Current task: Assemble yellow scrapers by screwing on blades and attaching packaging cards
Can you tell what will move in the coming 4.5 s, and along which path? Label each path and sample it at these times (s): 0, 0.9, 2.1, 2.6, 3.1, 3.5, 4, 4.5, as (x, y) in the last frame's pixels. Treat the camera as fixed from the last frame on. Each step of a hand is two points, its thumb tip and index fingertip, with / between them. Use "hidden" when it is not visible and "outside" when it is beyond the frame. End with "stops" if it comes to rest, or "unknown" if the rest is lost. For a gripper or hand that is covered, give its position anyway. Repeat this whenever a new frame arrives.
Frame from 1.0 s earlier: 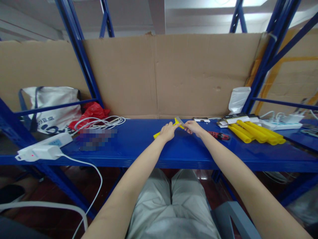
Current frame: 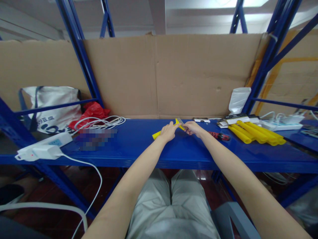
metal scraper blade: (181, 123) (188, 127) (182, 127) stops
left hand: (171, 131)/(180, 124) (179, 132)/(186, 126) (174, 132)/(179, 126) stops
right hand: (183, 125)/(183, 127) (185, 122)/(186, 124) (193, 127)/(193, 126) (187, 128)/(187, 128) (188, 129)/(188, 126) (190, 127)/(191, 128) (190, 128)/(191, 127) (189, 122)/(190, 123)

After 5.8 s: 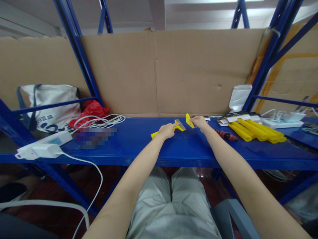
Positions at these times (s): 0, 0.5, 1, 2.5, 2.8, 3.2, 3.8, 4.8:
yellow blade clamp plate: (189, 121) (183, 122) (181, 123) (180, 121) (181, 122) (184, 124) (185, 127) (186, 127)
left hand: (174, 130)/(178, 123) (175, 131)/(178, 119) (176, 130)/(178, 120) (175, 128)/(179, 121) (175, 128)/(179, 122) (176, 129)/(181, 124) (179, 132)/(183, 127) (179, 132)/(183, 127)
right hand: (190, 120)/(188, 121) (183, 120)/(183, 123) (181, 121)/(183, 123) (178, 123)/(183, 125) (180, 121)/(181, 124) (197, 120)/(194, 117) (203, 124)/(206, 121) (199, 127)/(201, 126)

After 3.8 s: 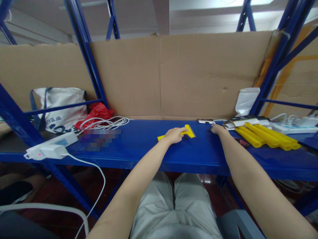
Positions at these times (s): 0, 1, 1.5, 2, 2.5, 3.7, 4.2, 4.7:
left hand: (183, 136)/(187, 130) (183, 135)/(187, 130) (183, 136)/(187, 131) (184, 135)/(189, 131) (184, 135)/(189, 131) (179, 133)/(183, 125) (181, 137)/(186, 132) (181, 137)/(186, 132)
right hand: (208, 128)/(211, 125) (204, 131)/(206, 130) (193, 124)/(192, 125) (189, 126)/(188, 128) (189, 125)/(188, 122) (185, 126)/(184, 129) (215, 127)/(214, 122) (213, 128)/(210, 123)

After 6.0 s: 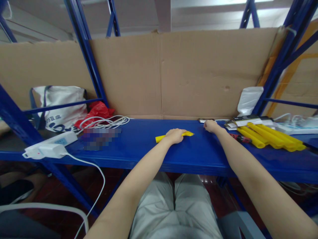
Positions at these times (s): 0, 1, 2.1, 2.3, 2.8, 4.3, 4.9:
yellow blade clamp plate: (188, 133) (180, 120) (180, 121) (179, 120) (178, 119) (175, 121) (174, 121)
red and black screwdriver: (238, 137) (238, 137) (238, 137) (238, 137) (238, 137) (216, 133) (196, 127)
left hand: (182, 136)/(187, 131) (182, 128)/(181, 125) (182, 129)/(182, 127) (182, 128)/(182, 125) (181, 127)/(180, 125) (178, 127)/(178, 125) (177, 127)/(177, 125)
right hand: (206, 127)/(204, 128) (189, 122)/(190, 118) (185, 124)/(186, 119) (185, 123)/(185, 120) (185, 121)/(183, 122) (222, 138)/(227, 137) (200, 130)/(201, 131)

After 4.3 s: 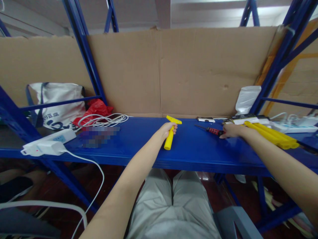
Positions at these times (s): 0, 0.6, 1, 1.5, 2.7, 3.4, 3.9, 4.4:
red and black screwdriver: (214, 131) (193, 125) (195, 120) (200, 114) (202, 112) (201, 112) stops
right hand: (220, 136)/(225, 135) (198, 129)/(199, 129) (199, 121)/(200, 122) (204, 105)/(205, 108) (215, 99)/(213, 105) (213, 100)/(212, 105) (211, 104)/(210, 105) (209, 103)/(214, 110)

